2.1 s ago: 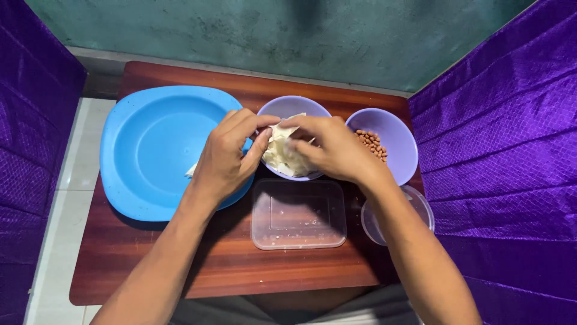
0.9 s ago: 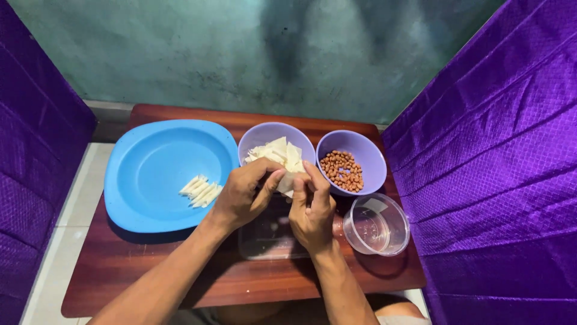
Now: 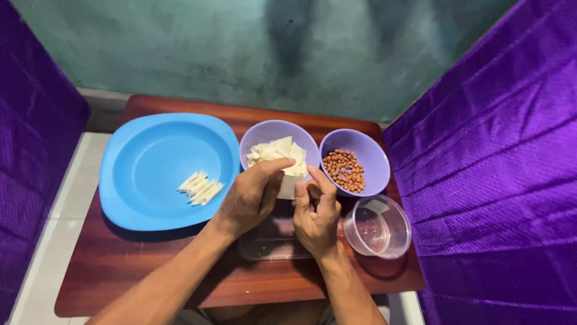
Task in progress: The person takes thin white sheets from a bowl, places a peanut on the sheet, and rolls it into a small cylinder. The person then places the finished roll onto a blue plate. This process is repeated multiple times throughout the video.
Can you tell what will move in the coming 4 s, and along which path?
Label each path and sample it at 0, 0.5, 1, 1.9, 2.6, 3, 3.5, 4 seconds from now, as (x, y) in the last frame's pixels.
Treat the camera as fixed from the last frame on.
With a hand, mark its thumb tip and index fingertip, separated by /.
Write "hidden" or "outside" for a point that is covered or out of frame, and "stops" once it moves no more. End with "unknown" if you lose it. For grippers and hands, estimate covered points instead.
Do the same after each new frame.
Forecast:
thin white wrapper sheet: (288, 187) (291, 180) (293, 180) (298, 180) (274, 211) stops
left hand: (279, 174)/(290, 161) (280, 168)/(294, 153) (289, 169)/(297, 154) (297, 168)/(299, 150) (272, 207)/(274, 204) (266, 203)/(271, 205) (271, 209)/(273, 204) (268, 205)/(268, 186)
right hand: (300, 186)/(311, 166) (304, 186)/(314, 166) (304, 186)/(312, 165) (306, 177)/(314, 160) (286, 211)/(294, 190) (289, 207)/(293, 188) (280, 213)/(294, 187) (302, 203)/(313, 179)

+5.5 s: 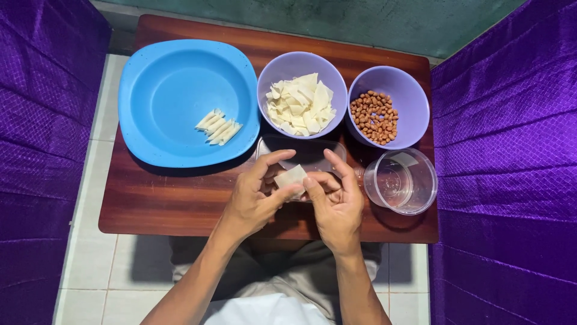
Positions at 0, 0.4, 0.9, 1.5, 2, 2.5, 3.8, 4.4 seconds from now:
thin white wrapper sheet: (291, 179) (295, 185) (294, 191) (301, 185) (302, 181) (296, 175) (294, 171) (294, 170)
left hand: (300, 191)/(294, 152) (285, 175)/(296, 155) (288, 180)/(295, 155) (300, 187)/(291, 143) (291, 180)/(288, 142) (303, 180)/(291, 136) (305, 183)/(294, 173) (308, 184)/(297, 172)
right hand: (309, 182)/(327, 150) (304, 185)/(327, 152) (307, 183)/(328, 154) (315, 180)/(334, 158) (318, 180)/(328, 157) (313, 184)/(333, 156) (309, 196)/(329, 158) (309, 195)/(329, 158)

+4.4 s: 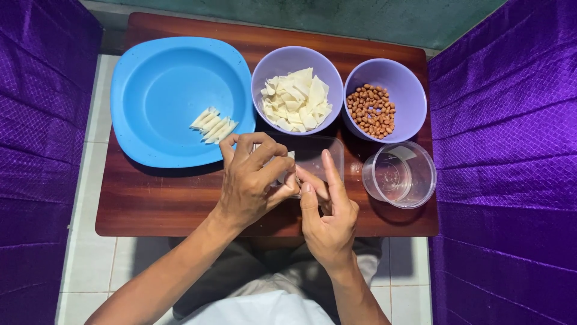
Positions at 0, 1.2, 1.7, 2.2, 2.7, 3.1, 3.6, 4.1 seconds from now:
thin white wrapper sheet: (289, 165) (291, 178) (305, 163) (296, 168) (296, 165) (289, 171) (293, 169) (310, 178)
left hand: (304, 180)/(292, 168) (291, 180)/(291, 161) (295, 163)/(304, 154) (289, 176)/(290, 175) (284, 173)/(286, 160) (280, 170)/(284, 163) (286, 179)/(287, 175) (304, 160)/(311, 150)
right hand: (305, 190)/(325, 152) (308, 180)/(328, 151) (331, 162)/(340, 142) (317, 173)/(312, 158) (301, 169)/(313, 145) (295, 172)/(299, 148) (297, 167)/(299, 165) (337, 167)/(342, 175)

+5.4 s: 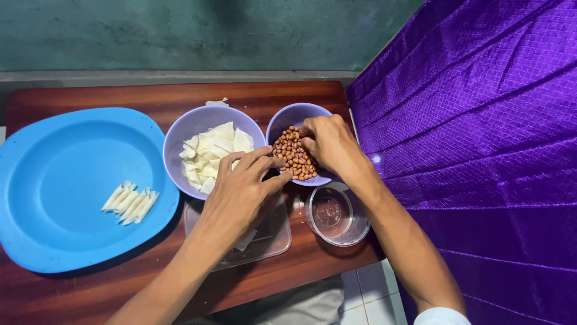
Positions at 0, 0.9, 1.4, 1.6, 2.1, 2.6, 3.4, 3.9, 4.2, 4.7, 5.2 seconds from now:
thin white wrapper sheet: (245, 239) (232, 235) (229, 226) (230, 225) (235, 226) (226, 228) (223, 225) stops
left hand: (282, 192)/(291, 177) (222, 251)/(226, 243) (228, 244)/(228, 240) (228, 244)/(228, 240) (218, 243)/(227, 230) (218, 245)/(225, 233) (221, 238)/(219, 235) (219, 235)/(216, 234) (219, 238)/(216, 235) stops
right hand: (305, 142)/(301, 141) (256, 249)/(243, 247) (233, 240)/(229, 239) (233, 240)/(229, 236) (248, 225)/(245, 221) (247, 227)/(244, 224) (228, 239)/(222, 236) (233, 244)/(222, 233) (232, 240)/(225, 233) (230, 242)/(225, 234) (229, 236)/(224, 234)

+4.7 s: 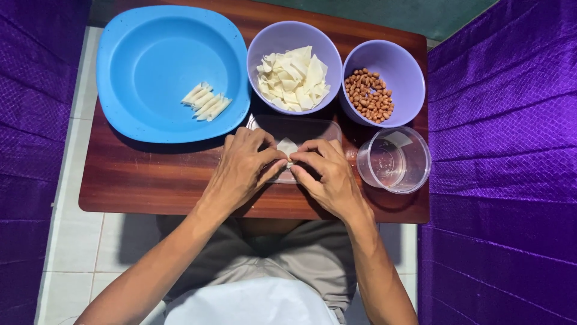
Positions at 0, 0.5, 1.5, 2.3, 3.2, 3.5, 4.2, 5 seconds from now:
thin white wrapper sheet: (287, 150) (287, 149) (288, 149) (288, 148) (286, 146) (287, 146) (286, 151) (302, 165)
left hand: (284, 162)/(281, 161) (284, 164)/(282, 161) (287, 165)/(283, 161) (285, 165)/(284, 158) (286, 160)/(283, 157) (286, 159)/(283, 155) (286, 159)/(284, 155) (298, 170)/(305, 153)
right hand: (293, 167)/(290, 159) (294, 161)/(289, 158) (293, 163)/(290, 161) (292, 161)/(290, 158) (290, 157)/(289, 155) (290, 159)/(289, 157) (289, 155)/(290, 151) (307, 159)/(299, 171)

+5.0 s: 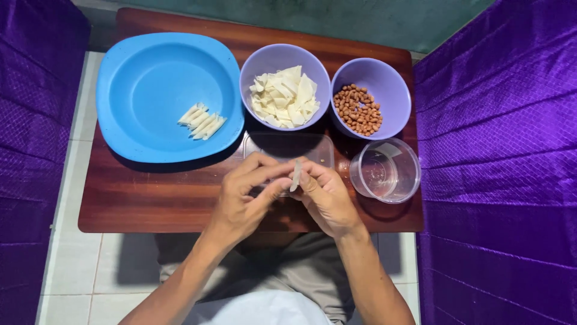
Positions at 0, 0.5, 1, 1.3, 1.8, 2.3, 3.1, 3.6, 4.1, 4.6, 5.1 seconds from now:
thin white wrapper sheet: (295, 177) (300, 179) (334, 178) (344, 176) (361, 193) (356, 193) (340, 193) (329, 195) (304, 198) (262, 171) hidden
left hand: (291, 182)/(297, 166) (300, 183)/(302, 174) (340, 182)/(335, 183) (349, 178)/(345, 180) (361, 194)/(358, 198) (356, 199)/(352, 196) (344, 208)/(336, 196) (334, 210)/(323, 197) (312, 223)/(298, 192) (248, 197)/(247, 178) (158, 117)/(155, 92)
right hand: (299, 171)/(292, 183) (314, 171)/(296, 176) (391, 169)/(376, 174) (415, 176)/(380, 170) (374, 196)/(369, 192) (369, 201)/(384, 173) (348, 214)/(389, 201) (345, 214)/(382, 193) (310, 208)/(335, 159) (271, 184)/(293, 124) (191, 116)/(152, 84)

